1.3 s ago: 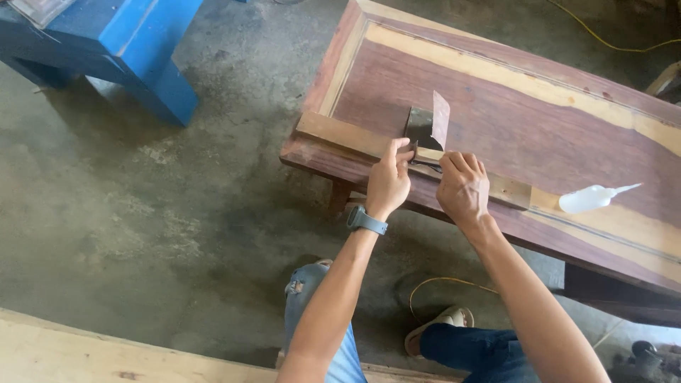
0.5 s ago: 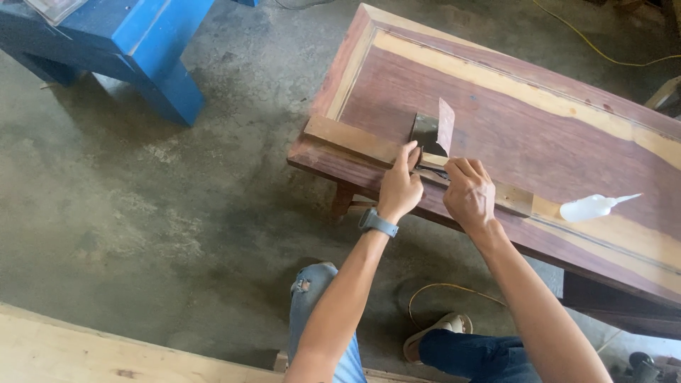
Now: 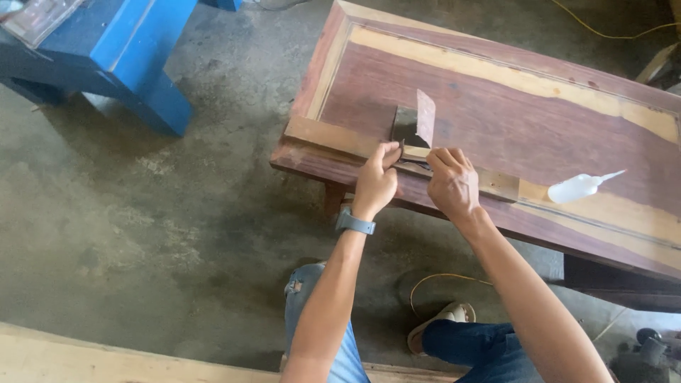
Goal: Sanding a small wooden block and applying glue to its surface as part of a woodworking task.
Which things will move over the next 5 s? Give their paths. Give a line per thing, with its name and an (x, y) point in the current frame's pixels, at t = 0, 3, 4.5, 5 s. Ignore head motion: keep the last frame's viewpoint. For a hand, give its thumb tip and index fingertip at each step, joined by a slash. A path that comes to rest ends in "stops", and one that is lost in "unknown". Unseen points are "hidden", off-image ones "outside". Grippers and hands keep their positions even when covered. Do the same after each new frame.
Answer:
left hand: (389, 173)/(398, 146) (408, 161)/(432, 163) (412, 150)/(409, 148) (393, 144)/(398, 138)

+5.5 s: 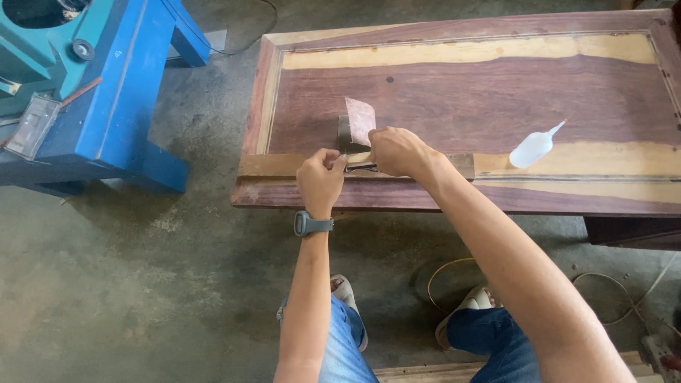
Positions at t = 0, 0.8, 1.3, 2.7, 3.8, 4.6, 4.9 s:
left hand: (344, 156)/(345, 157) (353, 161)/(346, 152) (349, 166)/(344, 157) (368, 163)/(365, 152) (362, 160)/(362, 152) (356, 155)/(356, 158) (357, 158)/(355, 159)
right hand: (387, 159)/(387, 163) (382, 154)/(386, 163) (378, 155)/(383, 162) (377, 163)/(375, 162) (375, 161)/(379, 158) (402, 159)/(382, 154) (404, 169)/(385, 159)

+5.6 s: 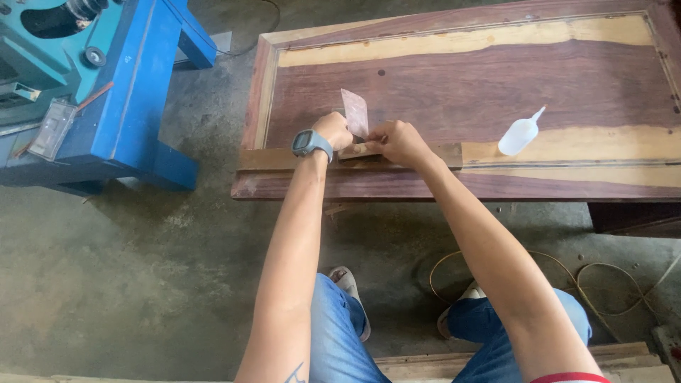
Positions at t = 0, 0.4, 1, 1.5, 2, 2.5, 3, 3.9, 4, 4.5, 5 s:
left hand: (345, 145)/(346, 146) (344, 142)/(345, 142) (342, 141)/(339, 123) (338, 143)/(332, 124) (338, 149)/(331, 128) (346, 143)/(336, 134) (340, 147)/(334, 132) (340, 149)/(338, 144) (340, 149)/(339, 145) (357, 150)/(352, 139) (352, 153)/(336, 140)
right hand: (366, 148)/(364, 140) (363, 151)/(358, 147) (366, 152)/(361, 142) (367, 151)/(361, 144) (368, 151)/(362, 142) (365, 154)/(363, 143) (369, 151)/(374, 139) (373, 152)/(371, 152) (373, 160)/(371, 159) (383, 176)/(386, 172) (368, 168)/(360, 176)

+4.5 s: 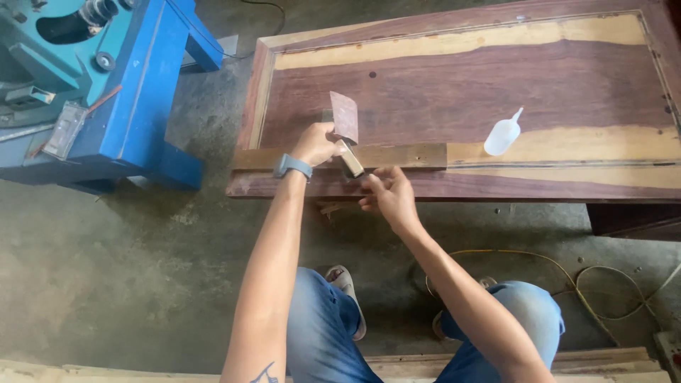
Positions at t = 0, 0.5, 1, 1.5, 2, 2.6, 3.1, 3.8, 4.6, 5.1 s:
small wooden block with dark edges: (350, 161) (349, 161) (349, 162) (351, 158) (354, 158) (348, 156) (371, 150) (373, 147) (380, 146) (379, 148)
white plastic glue bottle: (502, 136) (502, 136) (502, 136) (502, 136) (503, 133) (506, 137) (506, 137) (501, 135) (443, 171) (397, 195)
left hand: (348, 150)/(344, 140) (345, 153)/(330, 141) (350, 153)/(338, 143) (347, 148)/(344, 148) (354, 176)/(350, 160) (335, 172)/(349, 154) (349, 164)/(370, 153) (367, 143)/(356, 149) (378, 138)/(377, 132) (376, 138)/(384, 127)
right hand: (372, 176)/(377, 171) (358, 167)/(353, 176) (387, 177)/(383, 194) (473, 151)/(533, 114) (479, 142)/(531, 110) (411, 174)/(422, 140) (415, 172)/(430, 135) (485, 150)/(535, 111) (435, 190)/(460, 162) (392, 192)/(408, 187)

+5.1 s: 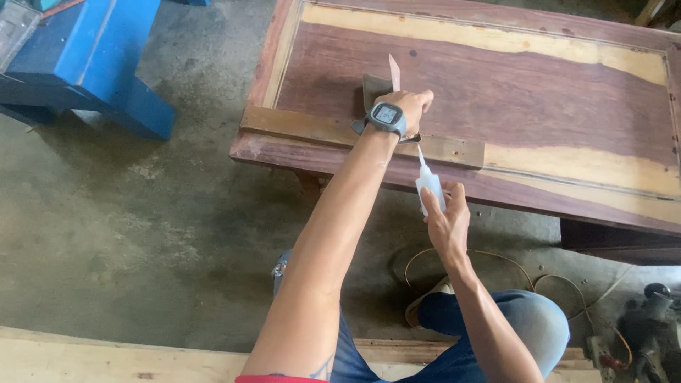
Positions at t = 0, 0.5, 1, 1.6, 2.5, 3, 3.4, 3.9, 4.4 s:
white plastic glue bottle: (430, 191) (438, 177) (449, 159) (453, 152) (431, 176) (440, 170) (417, 176) (409, 177) (446, 175)
left hand: (409, 126)/(419, 116) (419, 125)/(421, 132) (409, 126)/(407, 121) (404, 120)/(403, 119) stops
right hand: (424, 187)/(436, 184) (430, 174)/(446, 170) (435, 157)/(455, 150) (441, 146)/(456, 150) (424, 183)/(435, 164) (434, 178)/(437, 162) (415, 186)/(406, 175) (410, 184)/(402, 174) (440, 181)/(450, 162)

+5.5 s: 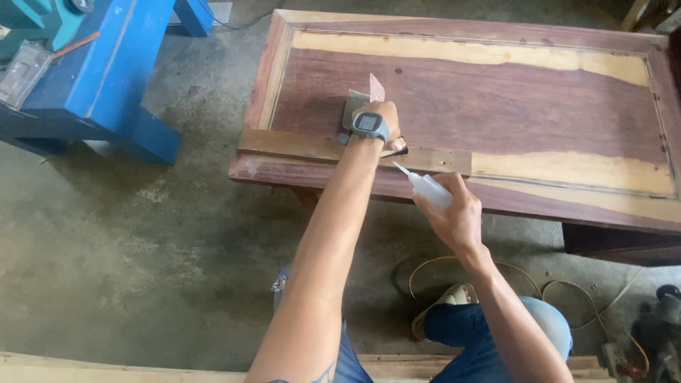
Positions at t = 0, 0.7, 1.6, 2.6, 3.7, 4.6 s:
white plastic glue bottle: (432, 191) (422, 172) (402, 187) (395, 186) (398, 183) (427, 183)
right hand: (413, 197)/(434, 179) (406, 175)/(421, 157) (395, 184)/(401, 172) (388, 185)/(394, 173) (385, 184)/(398, 170) (412, 185)/(431, 169)

